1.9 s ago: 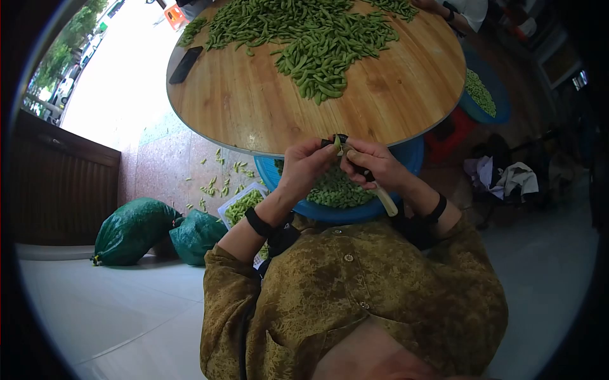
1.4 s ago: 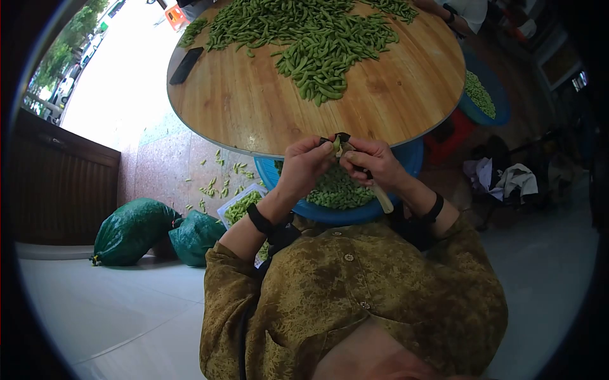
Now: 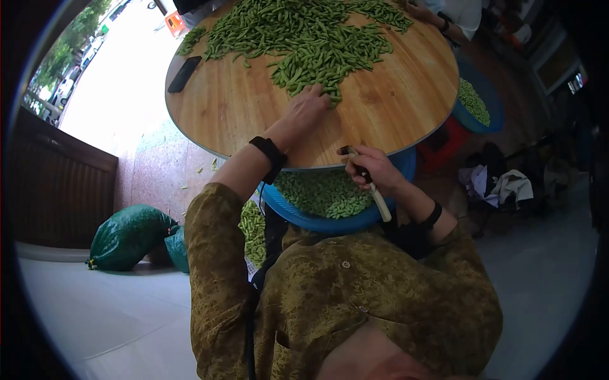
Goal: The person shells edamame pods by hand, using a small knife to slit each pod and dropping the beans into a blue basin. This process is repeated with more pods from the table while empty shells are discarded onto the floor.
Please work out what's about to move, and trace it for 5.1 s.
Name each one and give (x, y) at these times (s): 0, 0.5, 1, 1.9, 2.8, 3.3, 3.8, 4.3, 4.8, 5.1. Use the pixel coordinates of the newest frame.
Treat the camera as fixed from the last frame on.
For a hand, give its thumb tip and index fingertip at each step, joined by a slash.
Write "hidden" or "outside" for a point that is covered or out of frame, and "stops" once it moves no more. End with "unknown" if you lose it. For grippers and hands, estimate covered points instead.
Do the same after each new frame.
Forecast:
green edamame pod: hidden (349, 126) (342, 134) (340, 139) (335, 149) stops
left hand: (320, 107)/(328, 100) (340, 130)/(339, 134) (335, 139)/(331, 142) (332, 149)/(325, 149) (327, 144)/(336, 143) (328, 147)/(338, 144) (333, 154)/(341, 152) (338, 148)/(337, 142) (332, 150)/(334, 151) (333, 150)/(336, 149)
right hand: (350, 155)/(341, 158) (362, 137)/(353, 140) (357, 144)/(338, 134) (356, 147)/(338, 141) (343, 160)/(336, 159) (343, 163)/(335, 165) (345, 160)/(339, 164) (349, 158)/(341, 158) (349, 157)/(333, 145) (351, 158)/(334, 146)

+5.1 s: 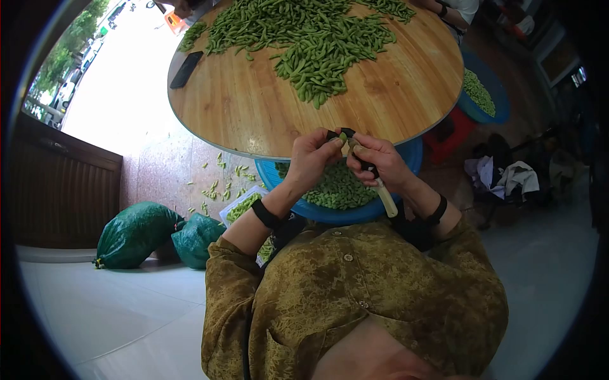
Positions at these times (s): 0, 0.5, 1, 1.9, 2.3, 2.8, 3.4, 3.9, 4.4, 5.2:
small knife with cream handle: (376, 180) (379, 178) (378, 172) (378, 169) (380, 170) (378, 173) (379, 170) (378, 168) (375, 171) (380, 177)
green edamame pod: (344, 139) (345, 144) (347, 150) (340, 157) (343, 154) hidden hidden hidden hidden hidden
left hand: (339, 141)/(342, 139) (337, 142)/(340, 142) (340, 150)/(341, 153) (337, 163)/(349, 156) (333, 152)/(340, 156) (242, 170)/(243, 158) (326, 84)/(325, 81) (340, 118)/(336, 128) (338, 124)/(338, 129) (342, 136)/(335, 129)
right hand: (357, 148)/(339, 137) (361, 152)/(343, 149) (355, 148)/(351, 148) (352, 150)/(352, 150) (354, 151)/(357, 155) (355, 151)/(356, 151) (362, 143)/(353, 138) (363, 132)/(353, 134) (359, 134)/(344, 125) (364, 134)/(352, 128)

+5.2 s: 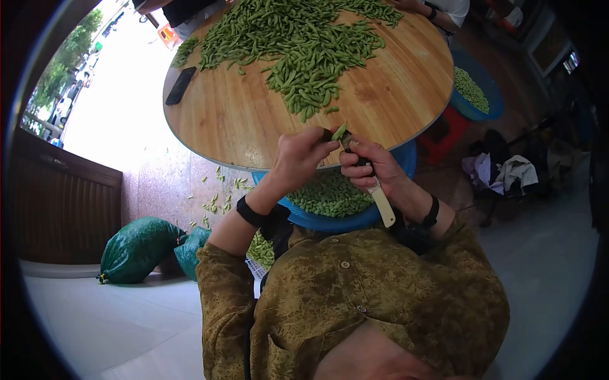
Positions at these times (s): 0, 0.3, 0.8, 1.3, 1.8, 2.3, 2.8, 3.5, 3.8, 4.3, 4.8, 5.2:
small knife with cream handle: (372, 183) (374, 180) (369, 173) (367, 178) (372, 178) (371, 171) (398, 165) (367, 177) (370, 174) (375, 173) (371, 181) (375, 181)
green edamame pod: (339, 133) (339, 137) (341, 149) (341, 160) (345, 163) (348, 160) (369, 151) hidden hidden hidden hidden hidden
green edamame pod: (331, 110) (331, 110) (331, 110) (331, 110) (331, 110) (331, 110) (331, 110) (331, 110) (331, 110) (343, 125) (342, 136) (337, 136)
left hand: (333, 145)/(326, 139) (329, 135)/(336, 143) (345, 156)/(339, 155) (338, 152)/(333, 149) (346, 167)/(347, 159) (350, 166)/(354, 155) (346, 190)/(342, 183) (252, 182)/(251, 174) (326, 117)/(328, 112) (341, 126)/(341, 133) (334, 139)/(338, 141) (329, 140)/(331, 148)
right hand: (354, 142)/(342, 138) (356, 143)/(346, 144) (348, 144)/(350, 150) (348, 151)/(347, 153) (350, 158)/(354, 160) (354, 164)/(357, 159) (378, 144)/(379, 145) (344, 153)/(338, 153) (351, 146)/(346, 147) (359, 139)/(351, 139) (358, 143)/(339, 133) (359, 144)/(339, 138)

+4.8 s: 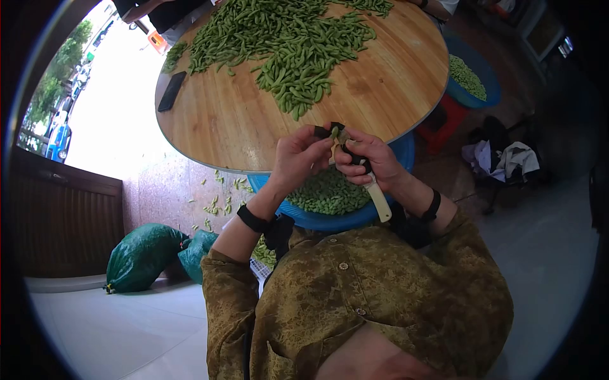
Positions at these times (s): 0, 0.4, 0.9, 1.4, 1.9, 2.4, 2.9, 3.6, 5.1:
small knife with cream handle: (367, 180) (371, 180) (369, 181) (369, 182) (360, 179) (362, 169) (365, 178) (362, 175) (363, 164)
green edamame pod: (335, 134) (330, 134) (332, 134) (333, 134) (327, 136) (333, 152) (336, 158) (336, 169) hidden
left hand: (327, 138)/(331, 140) (322, 139)/(324, 147) (322, 140)/(324, 145) (323, 142)/(328, 139) (319, 138)/(321, 149) (327, 155)/(321, 158) (333, 165)/(327, 167) (328, 172)/(330, 177) (282, 95)/(280, 97)
right hand: (352, 141)/(331, 132) (353, 142)/(331, 137) (349, 146)/(331, 139) (350, 142)/(329, 134) (340, 150)/(331, 147) (337, 150)/(338, 152) (340, 156)/(339, 160) (342, 167)/(335, 167) (341, 138)/(335, 138)

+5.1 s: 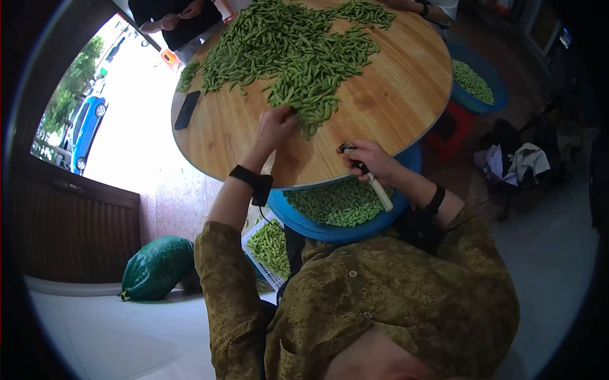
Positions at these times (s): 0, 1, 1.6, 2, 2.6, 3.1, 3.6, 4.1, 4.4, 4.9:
small knife with cream handle: (369, 178) (360, 182) (362, 182) (358, 184) (347, 164) (355, 182) (376, 182) (364, 181) stops
green edamame pod: hidden (326, 140) (330, 142) (323, 139) (333, 157) hidden hidden hidden hidden hidden
left hand: (291, 114)/(289, 116) (319, 146)/(323, 149) (327, 151)/(321, 144) (315, 139)/(320, 146) (327, 164)/(328, 166) (272, 215)/(276, 210) (306, 135)/(308, 128) (305, 137)/(308, 130) (326, 148)/(325, 150) (326, 152)/(324, 152)
right hand: (347, 154)/(342, 154) (339, 151)/(330, 151) (342, 148)/(327, 143) (341, 149)/(331, 145) (337, 163)/(338, 148) (345, 187)/(349, 176) (348, 167)/(348, 167) (343, 158)/(335, 153) (343, 157)/(335, 157) (342, 159)/(333, 157)

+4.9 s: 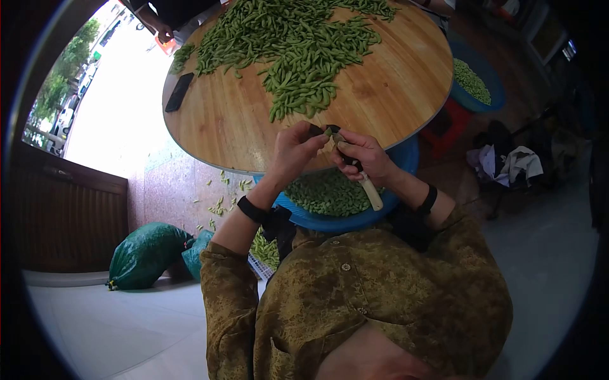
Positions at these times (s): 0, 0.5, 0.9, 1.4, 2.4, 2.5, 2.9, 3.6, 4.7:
small knife with cream handle: (361, 174) (367, 176) (362, 180) (374, 162) (363, 169) (362, 169) (362, 173) (356, 174) (342, 160)
green edamame pod: hidden hidden hidden hidden (330, 123) (330, 124) (327, 127) (328, 126) (329, 157)
left hand: (324, 138)/(321, 138) (322, 134)/(329, 133) (322, 141)/(326, 141) (250, 186)/(243, 185) (324, 129)/(320, 142) (323, 131)/(318, 144) (318, 132)/(319, 142) (319, 130)/(322, 141) (327, 160)/(322, 161)
right hand: (341, 146)/(331, 144) (348, 145)/(337, 146) (342, 154)/(329, 150) (357, 133)/(348, 129) (346, 133)/(334, 135) (345, 135)/(333, 137) (343, 134)/(330, 135) (339, 140)/(333, 141) (334, 160)/(335, 149)

